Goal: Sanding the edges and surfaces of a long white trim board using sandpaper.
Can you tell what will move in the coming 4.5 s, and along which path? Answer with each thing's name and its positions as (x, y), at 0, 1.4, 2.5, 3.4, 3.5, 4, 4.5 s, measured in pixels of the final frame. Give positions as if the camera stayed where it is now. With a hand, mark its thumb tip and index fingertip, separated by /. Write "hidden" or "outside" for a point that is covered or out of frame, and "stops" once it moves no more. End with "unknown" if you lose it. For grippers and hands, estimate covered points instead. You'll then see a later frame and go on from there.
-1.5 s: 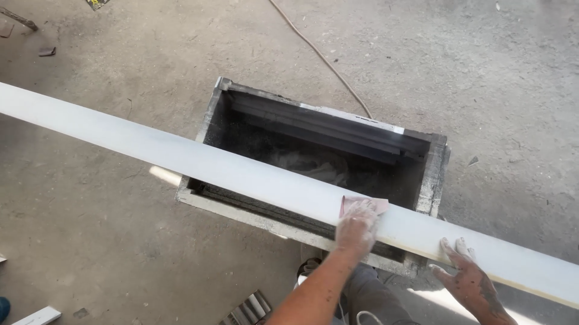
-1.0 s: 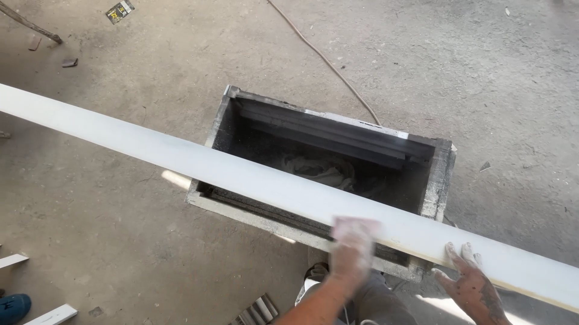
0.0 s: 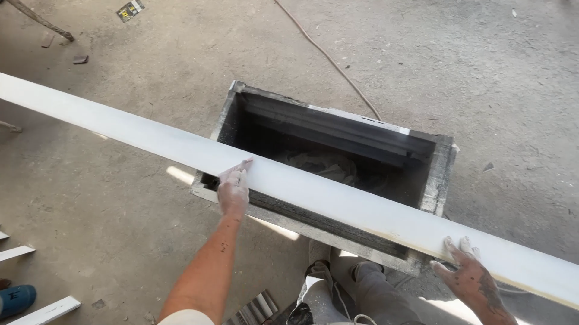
pink sandpaper sheet: (236, 172) (512, 276) (416, 250) (349, 229) (364, 233) (360, 228) (358, 227)
left hand: (253, 180)/(253, 181) (316, 177)/(303, 173) (320, 175)/(305, 177) stops
right hand: (432, 264)/(447, 241) (488, 271)/(496, 255) (402, 253)/(394, 234) (344, 237)/(340, 224) (357, 242)/(352, 226) (352, 241)/(348, 226) (350, 239)/(346, 220)

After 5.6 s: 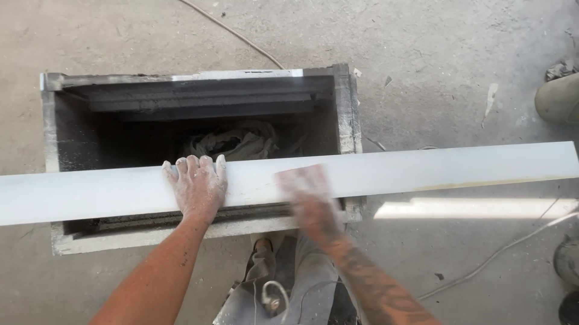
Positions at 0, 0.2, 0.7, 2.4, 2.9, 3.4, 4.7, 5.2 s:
pink sandpaper sheet: (302, 181) (438, 173) (394, 172) (459, 163) (423, 170) (330, 192) (319, 237) (360, 212)
left hand: (225, 163)/(207, 175) (222, 161)/(210, 172) (218, 163)/(207, 177) (216, 164)/(206, 177) (212, 167)/(205, 179) (209, 169)/(199, 175) (164, 168)/(149, 171) (302, 170)/(281, 183)
right hand: (295, 203)/(283, 187) (420, 174)/(418, 162) (384, 178)/(377, 162) (440, 169)/(444, 168) (406, 183)/(400, 164) (341, 206)/(322, 190) (315, 247)/(300, 230) (345, 221)/(341, 211)

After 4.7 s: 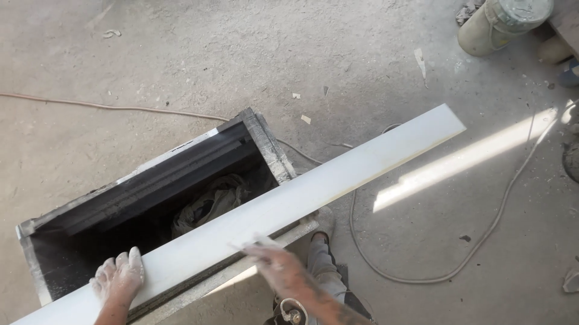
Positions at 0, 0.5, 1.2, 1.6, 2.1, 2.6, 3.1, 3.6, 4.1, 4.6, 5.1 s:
pink sandpaper sheet: (258, 246) (304, 209) (334, 183) (273, 223) (284, 211) (358, 176) (429, 136) (428, 140) (421, 144) (427, 136) (436, 131)
left hand: (135, 245)/(128, 253) (248, 196)/(240, 214) (239, 180)/(235, 205) (236, 181)/(234, 205) (252, 198)/(231, 184) (253, 243)/(219, 206) (239, 246)/(216, 204) (242, 245)/(218, 206) (240, 247)/(218, 204) (239, 252)/(213, 209) (236, 255)/(208, 211)
right hand: (256, 255)/(240, 246) (294, 222)/(288, 216) (321, 194)/(313, 190) (275, 229)/(267, 219) (286, 219)/(274, 206) (355, 183)/(344, 176) (413, 144)/(406, 140) (408, 150)/(397, 149) (410, 152)/(399, 144) (416, 142)/(402, 137) (426, 136)/(413, 134)

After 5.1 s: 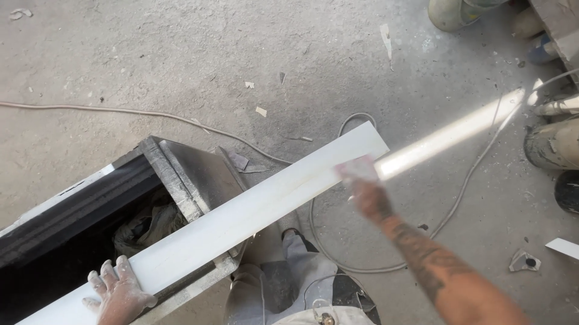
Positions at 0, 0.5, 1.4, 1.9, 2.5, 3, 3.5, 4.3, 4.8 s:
pink sandpaper sheet: (356, 170) (393, 151) (382, 154) (344, 176) (373, 155) (380, 151) (376, 151) (234, 226) (248, 211)
right hand: (346, 177)/(333, 172) (380, 156)/(371, 151) (367, 158)/(365, 155) (339, 176)/(331, 166) (362, 153)/(366, 141) (367, 151)/(364, 143) (362, 154)/(358, 141) (242, 236)/(218, 221) (248, 223)/(236, 201)

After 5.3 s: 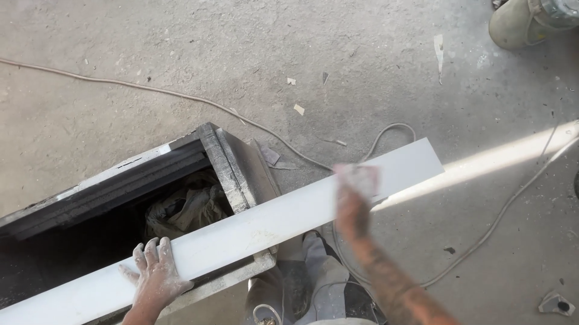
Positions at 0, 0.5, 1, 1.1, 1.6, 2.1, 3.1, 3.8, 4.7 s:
pink sandpaper sheet: (357, 180) (416, 155) (377, 172) (304, 213) (333, 207) (445, 171) (228, 259) (259, 230) (372, 168)
right hand: (348, 186)/(346, 171) (394, 155)/(392, 148) (371, 173)/(368, 163) (311, 217)/(304, 210) (320, 218)/(315, 202) (425, 178)/(423, 168) (231, 283)/(212, 271) (270, 252)/(260, 245) (366, 176)/(357, 169)

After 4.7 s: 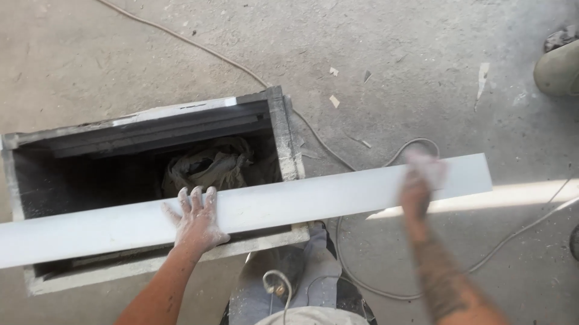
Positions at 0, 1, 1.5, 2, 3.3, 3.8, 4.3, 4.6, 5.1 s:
long white trim board: (138, 227) (138, 227) (138, 227) (133, 201) (134, 193) (132, 190) (131, 192) (130, 194) (143, 188)
pink sandpaper sheet: (425, 169) (453, 182) (431, 249) outside (356, 114) (258, 148) (241, 152) (440, 85) (480, 68)
left hand: (230, 238)/(213, 188) (220, 239)/(203, 190) (204, 235)/(221, 210) (191, 197)/(211, 173) (189, 175)/(189, 176) (190, 175)/(188, 174) (190, 174)/(187, 175) (189, 173)/(186, 175) (183, 175)/(178, 179)
right hand: (418, 175)/(409, 166) (446, 201)/(438, 189) (458, 303)/(455, 291) outside/(395, 307) (334, 121)/(327, 111) (244, 159)/(236, 150) (236, 160)/(232, 147) (405, 86)/(404, 83) (456, 74)/(448, 63)

